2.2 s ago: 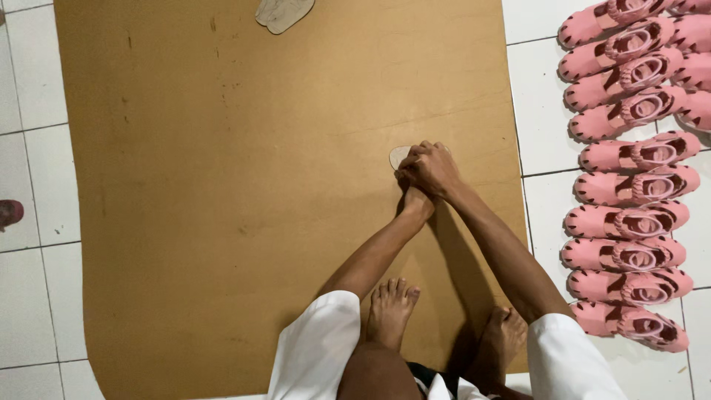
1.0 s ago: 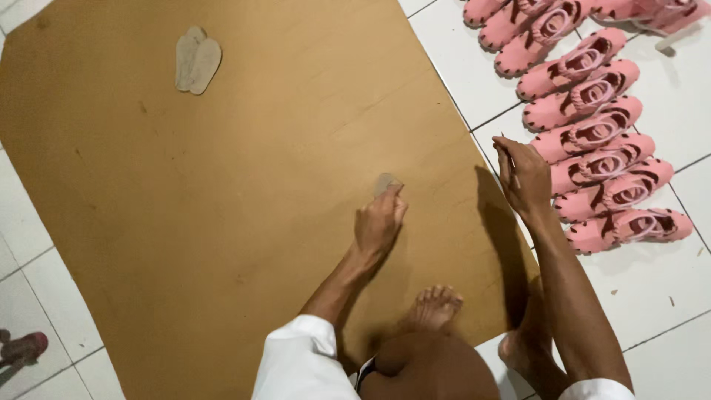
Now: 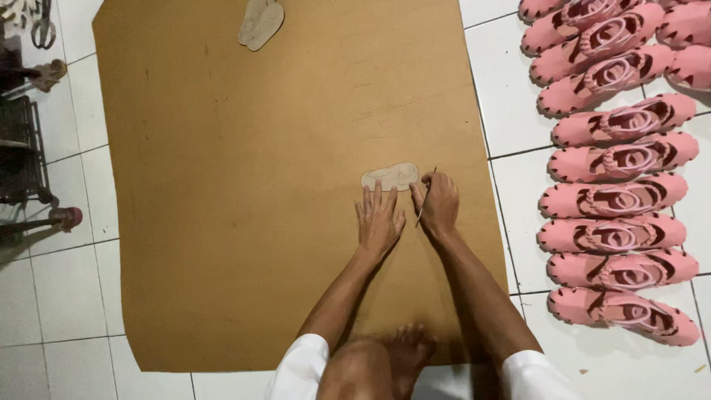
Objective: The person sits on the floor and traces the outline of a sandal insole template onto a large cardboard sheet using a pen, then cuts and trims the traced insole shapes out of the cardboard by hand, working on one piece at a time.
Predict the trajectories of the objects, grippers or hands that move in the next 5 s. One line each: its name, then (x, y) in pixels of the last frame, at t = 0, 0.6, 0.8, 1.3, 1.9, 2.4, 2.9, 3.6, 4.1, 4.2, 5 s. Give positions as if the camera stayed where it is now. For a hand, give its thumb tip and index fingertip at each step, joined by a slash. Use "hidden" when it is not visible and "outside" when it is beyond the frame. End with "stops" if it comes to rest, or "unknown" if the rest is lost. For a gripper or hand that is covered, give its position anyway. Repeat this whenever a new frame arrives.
thin pen: (425, 197) (425, 195) (426, 195) (425, 195) (426, 194) (425, 194) (432, 183) (386, 157) (410, 153) (419, 155) (392, 187)
left hand: (402, 213)/(392, 187) (407, 208)/(396, 181) (407, 208)/(397, 181) (408, 209)/(397, 181) (408, 209)/(401, 179) (408, 209)/(400, 180) (408, 209)/(404, 176) (411, 203)/(392, 184) (408, 199)/(405, 176) (400, 190)/(404, 175) (384, 178)/(385, 178)
right hand: (412, 185)/(426, 180) (412, 181)/(426, 178) (413, 181)/(426, 178) (414, 181)/(426, 179) (414, 181)/(426, 178) (413, 182)/(426, 179) (418, 177)/(429, 172) (376, 159)/(379, 156) (406, 156)/(408, 152) (415, 157)/(418, 154) (385, 191)/(386, 185)

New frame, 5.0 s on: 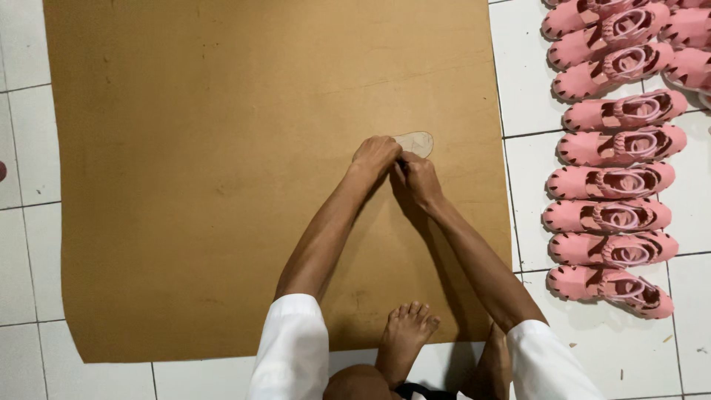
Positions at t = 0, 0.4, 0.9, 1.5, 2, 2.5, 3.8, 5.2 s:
beige insole template: (404, 146) (401, 145) (402, 145) (404, 144) (400, 144) (396, 189) (400, 168) (398, 168)
thin pen: (403, 160) (437, 136) (399, 146) (382, 146) (386, 131) (476, 167) (452, 166) (452, 165)
left hand: (391, 152)/(390, 152) (417, 167)/(411, 151) (419, 163)/(405, 140) (416, 168)/(400, 145) (415, 165)/(404, 142) (418, 200)/(400, 189) (399, 201)/(390, 176) (398, 202)/(387, 174)
right hand: (395, 163)/(396, 158) (427, 137)/(427, 133) (391, 157)/(390, 151) (381, 151)/(384, 147) (387, 144)/(390, 130) (471, 157)/(468, 150) (425, 172)/(446, 162) (424, 172)/(444, 163)

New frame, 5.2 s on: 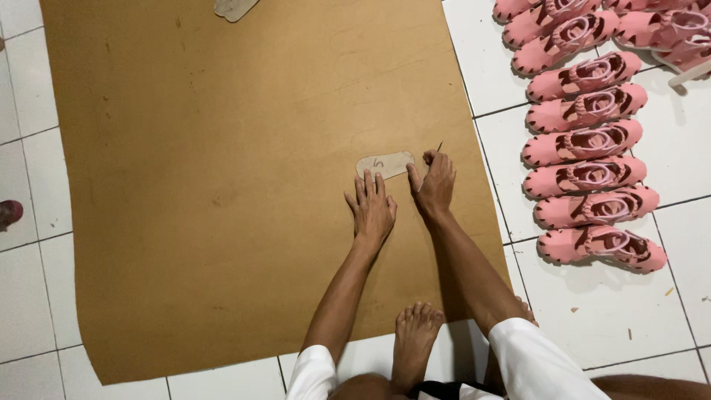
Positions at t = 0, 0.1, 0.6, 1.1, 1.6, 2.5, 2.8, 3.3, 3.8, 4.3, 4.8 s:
thin pen: (434, 156) (434, 156) (435, 155) (431, 163) (430, 164) (433, 158) (429, 158) (385, 140) (402, 148) (422, 165) (394, 176)
left hand: (390, 199)/(376, 174) (389, 199)/(376, 175) (389, 200)/(376, 174) (392, 200)/(384, 170) (392, 200)/(390, 170) (397, 199)/(390, 167) (400, 199)/(395, 167) (398, 196)/(388, 186) (395, 189)/(398, 163) (392, 171)/(396, 165) (381, 175)/(384, 172)
right hand: (408, 166)/(426, 154) (409, 165)/(426, 153) (410, 166)/(427, 154) (411, 165)/(426, 154) (412, 165)/(427, 153) (411, 164)/(427, 153) (426, 155)/(425, 150) (374, 143)/(375, 142) (402, 141)/(400, 145) (417, 164)/(418, 158) (389, 178)/(391, 175)

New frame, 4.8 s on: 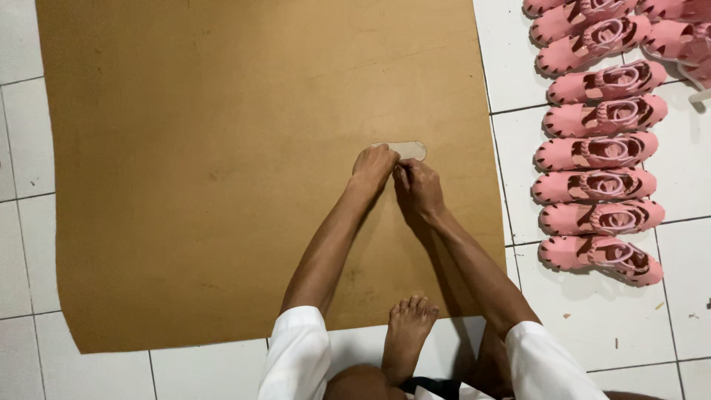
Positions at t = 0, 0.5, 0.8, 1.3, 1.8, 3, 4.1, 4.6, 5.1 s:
beige insole template: (398, 152) (396, 153) (394, 153) (395, 153) (400, 151) (400, 189) (395, 180) stops
thin pen: (403, 166) (423, 161) (408, 142) (387, 160) (374, 155) (479, 180) (451, 178) stops
left hand: (387, 164)/(391, 160) (394, 162)/(393, 158) (418, 171)/(404, 146) (411, 176)/(397, 156) (415, 173)/(408, 151) (407, 196)/(402, 187) (389, 211)/(386, 188) stops
right hand: (398, 168)/(400, 165) (412, 160)/(415, 158) (402, 145)/(403, 141) (387, 167)/(384, 160) (372, 157)/(368, 154) (476, 174)/(468, 171) (418, 187)/(443, 176) stops

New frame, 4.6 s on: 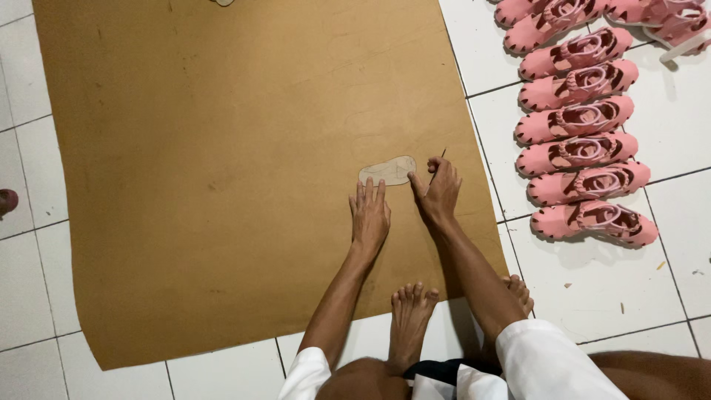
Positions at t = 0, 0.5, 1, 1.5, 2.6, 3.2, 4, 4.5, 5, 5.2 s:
thin pen: (439, 162) (439, 163) (439, 162) (440, 162) (440, 161) (440, 161) (380, 156) (389, 154) (420, 171) (414, 182)
left hand: (385, 204)/(379, 181) (386, 205)/(379, 181) (386, 205)/(380, 180) (387, 205)/(380, 181) (390, 201)/(392, 173) (392, 201)/(398, 173) (396, 199)/(386, 184) (397, 197)/(391, 189) (389, 185)/(397, 177) (393, 179)/(397, 177)
right hand: (409, 176)/(430, 162) (409, 176)/(431, 162) (408, 175)/(430, 163) (408, 175)/(430, 163) (409, 175)/(431, 162) (409, 175)/(431, 162) (374, 156)/(374, 155) (385, 160)/(387, 152) (418, 174)/(419, 169) (413, 183)/(417, 180)

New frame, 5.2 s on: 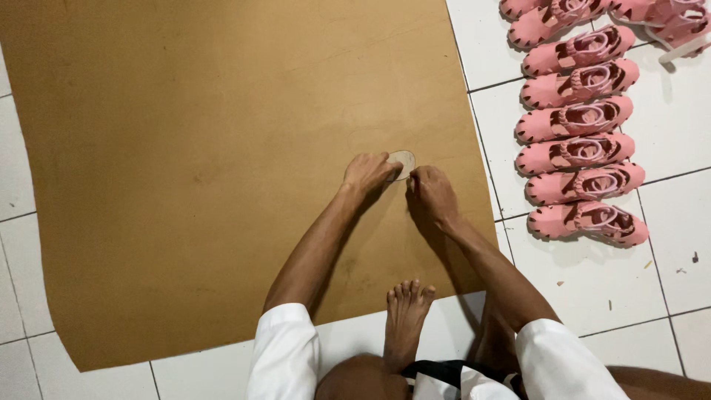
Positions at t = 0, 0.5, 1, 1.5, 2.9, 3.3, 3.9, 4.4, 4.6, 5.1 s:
beige insole template: (390, 167) (389, 165) (384, 167) (385, 166) (386, 169) (385, 171) (400, 214) (377, 196) (380, 196) (385, 186)
thin pen: (411, 178) (378, 180) (389, 162) (376, 172) (375, 159) (451, 141) (478, 168) (433, 201) (436, 190) (436, 190)
left hand: (389, 174)/(393, 171) (382, 167)/(395, 167) (405, 192)/(403, 178) (405, 194)/(401, 180) (407, 192)/(400, 176) (409, 190)/(396, 174) (376, 216)/(372, 204) (376, 230)/(370, 203) (374, 224)/(370, 200) (384, 220)/(378, 194)
right hand: (411, 179)/(414, 175) (373, 185)/(376, 183) (386, 167)/(382, 162) (371, 181)/(373, 177) (374, 162)/(373, 157) (443, 140)/(444, 137) (465, 162)/(463, 153) (411, 206)/(433, 184) (407, 195)/(438, 173) (410, 189)/(440, 169)

